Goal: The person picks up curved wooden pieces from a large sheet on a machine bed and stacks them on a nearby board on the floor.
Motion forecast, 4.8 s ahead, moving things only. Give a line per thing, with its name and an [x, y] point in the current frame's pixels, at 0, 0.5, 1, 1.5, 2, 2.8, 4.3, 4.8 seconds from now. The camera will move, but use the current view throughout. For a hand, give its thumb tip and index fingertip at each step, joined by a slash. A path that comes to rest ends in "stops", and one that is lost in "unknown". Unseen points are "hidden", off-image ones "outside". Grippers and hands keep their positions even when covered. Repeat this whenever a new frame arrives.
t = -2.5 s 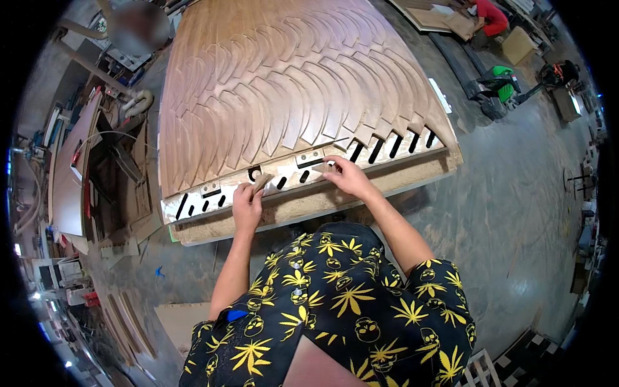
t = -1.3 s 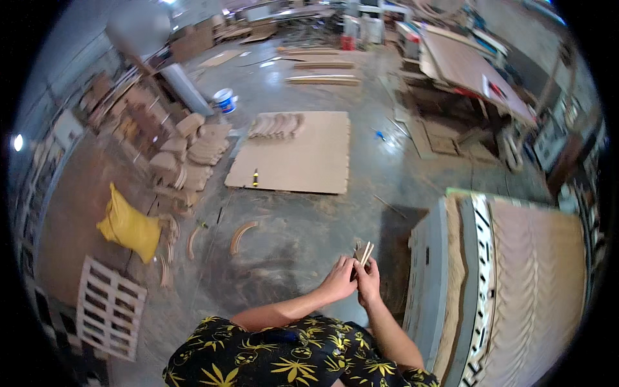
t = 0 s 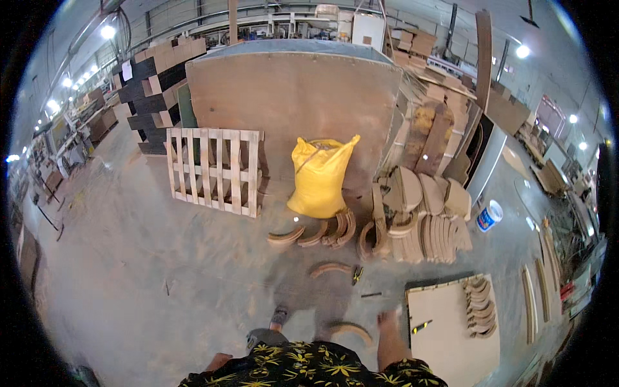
left hand: [230, 359]/[229, 360] [243, 296]/[240, 297] [255, 265]/[253, 262] [331, 315]/[322, 316] outside/[330, 382] outside unknown
right hand: [395, 275]/[388, 276] [375, 155]/[375, 152] outside outside outside unknown

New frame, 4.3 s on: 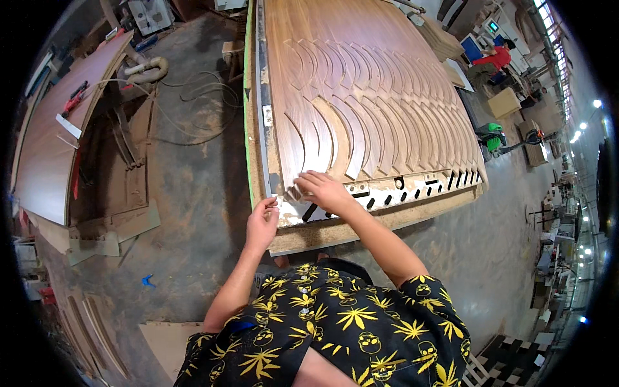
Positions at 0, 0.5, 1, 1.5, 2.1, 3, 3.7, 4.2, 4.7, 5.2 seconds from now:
curved wooden piece: [354, 134] [354, 134] [353, 127] [315, 132] [308, 137] [309, 146] hidden hidden hidden hidden
curved wooden piece: [370, 134] [370, 134] [370, 134] [370, 134] [373, 126] [314, 141] [312, 144] [312, 144] [312, 144] hidden
curved wooden piece: [385, 133] [385, 133] [385, 133] [385, 133] [385, 133] [385, 133] [385, 133] [384, 129] [341, 116] [310, 139]
curved wooden piece: [399, 133] [399, 133] [399, 133] [399, 133] [399, 133] [399, 133] [399, 133] [399, 133] [399, 133] [388, 125]
left hand: [277, 209]/[275, 200] [356, 180]/[347, 164] [350, 166]/[339, 160] [314, 189]/[295, 175] [301, 191]/[292, 181] [303, 183]/[296, 168] [364, 177]/[355, 163] [379, 168]/[366, 162] [341, 158]/[335, 157] [306, 186]/[291, 178]
right hand: [310, 195]/[299, 181] [372, 205]/[372, 195] [378, 182]/[379, 173] [356, 165]/[378, 150] [380, 149]/[378, 157] [312, 187]/[316, 192] [385, 172]/[385, 165] [388, 166]/[397, 156] [383, 162]/[402, 151] [389, 162]/[406, 154]

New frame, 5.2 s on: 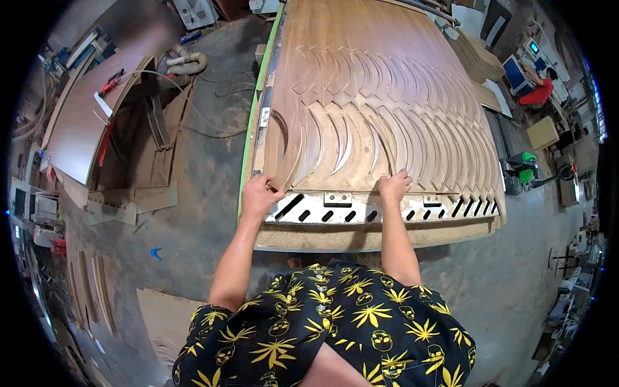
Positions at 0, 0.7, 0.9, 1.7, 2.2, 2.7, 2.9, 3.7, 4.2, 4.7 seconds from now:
curved wooden piece: [386, 137] [404, 133] [410, 132] [295, 141] hidden hidden hidden hidden hidden hidden
curved wooden piece: [414, 145] [414, 145] [414, 145] [414, 145] [414, 145] [414, 145] [414, 145] [412, 143] [415, 140] [375, 125]
curved wooden piece: [428, 147] [428, 147] [428, 147] [428, 147] [428, 147] [428, 147] [428, 147] [426, 142] [441, 133] [430, 132]
left hand: [282, 189]/[270, 180] [282, 187]/[268, 179] [285, 184]/[271, 182] [286, 165]/[286, 167] [294, 151]/[286, 149] [297, 160]/[278, 142] [347, 176]/[340, 158] [396, 184]/[389, 175] [404, 168]/[394, 161] [373, 167]/[362, 161]
right hand: [385, 178]/[406, 172] [393, 166]/[408, 165] [402, 169]/[420, 162] [292, 180]/[315, 166] [294, 174]/[316, 165] [364, 189]/[374, 182] [408, 190]/[418, 187] [407, 168]/[421, 170] [433, 161]/[434, 155] [420, 164]/[416, 157]

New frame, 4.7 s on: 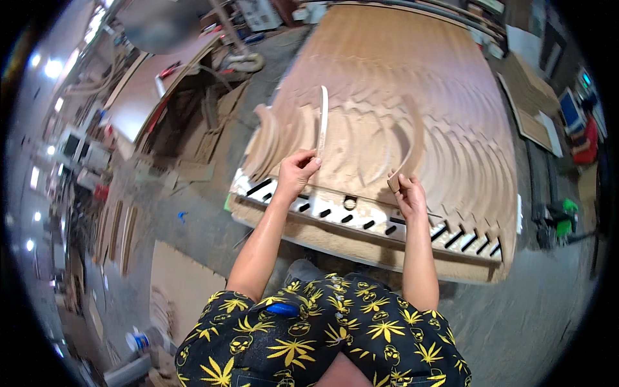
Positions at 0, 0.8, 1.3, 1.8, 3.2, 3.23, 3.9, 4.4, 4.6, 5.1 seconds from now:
curved wooden piece: [323, 121] [268, 131] hidden hidden hidden hidden hidden hidden hidden hidden
curved wooden piece: [416, 140] [277, 128] [274, 135] hidden hidden hidden hidden hidden hidden hidden
curved wooden piece: [432, 169] [432, 169] [432, 169] [432, 169] [432, 169] [432, 169] [436, 163] [441, 142] [434, 152] [330, 129]
bundle of curved wooden pieces: [264, 140] [271, 136] [274, 139] [281, 131] [267, 138] [268, 137] [269, 139] [269, 137] [272, 137] [279, 135]
left hand: [321, 161]/[318, 156] [266, 178]/[263, 165] [262, 169]/[264, 152] [280, 141]/[280, 133] [266, 142]/[258, 133] [266, 142]/[258, 132] [266, 144]/[262, 135] [266, 148]/[264, 139] [270, 145]/[269, 137] [268, 136]/[273, 138]
right hand: [401, 176]/[402, 169] [272, 163]/[280, 153] [272, 166]/[280, 158] [272, 163]/[290, 152] [413, 185]/[426, 192] [414, 185]/[427, 192] [420, 184]/[439, 197] [428, 175]/[452, 169] [428, 183]/[446, 172] [330, 158]/[339, 154]

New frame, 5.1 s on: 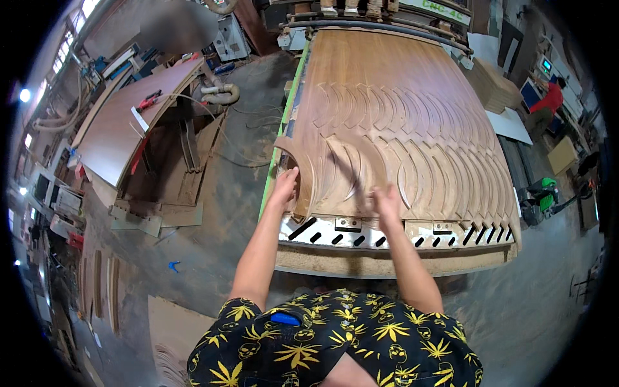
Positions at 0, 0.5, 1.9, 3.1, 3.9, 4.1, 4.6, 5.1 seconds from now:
curved wooden piece: [372, 160] [318, 167] hidden hidden hidden hidden hidden hidden
bundle of curved wooden pieces: [303, 169] [310, 171] [293, 230] [176, 379] [171, 348] [167, 342] [180, 334] [198, 336]
left hand: [296, 171]/[296, 172] [305, 160]/[314, 166] [321, 245]/[300, 235] outside/[182, 375] [168, 352]/[176, 346] [165, 346]/[173, 341] [179, 338]/[185, 335] [202, 343]/[206, 340]
right hand: [374, 188]/[379, 182] [316, 187]/[324, 179] [327, 255]/[319, 243] [202, 386]/[183, 359] [178, 354]/[176, 334] [173, 348]/[172, 329] [189, 340]/[180, 323] [213, 344]/[198, 326]

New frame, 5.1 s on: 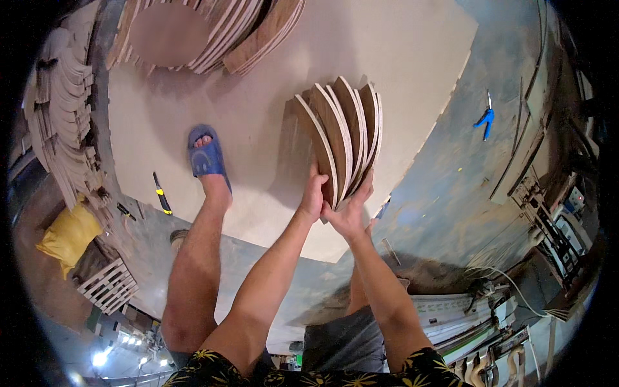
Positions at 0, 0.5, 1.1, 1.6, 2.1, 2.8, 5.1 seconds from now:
bundle of curved wooden pieces: [342, 135] [322, 131] [324, 134] [333, 133] [347, 132] [346, 23] hidden
left hand: [328, 177]/[330, 155] [289, 152]/[300, 145] [317, 157]/[305, 143] [313, 145]/[313, 140] [335, 130]/[341, 141] [350, 19]/[331, 29] [220, 270]/[200, 247]
right hand: [324, 202]/[375, 173] [302, 192]/[349, 169] [329, 163]/[339, 145] [324, 167]/[358, 141] [378, 148]/[374, 143] [362, 37]/[356, 39] [389, 273]/[386, 270]

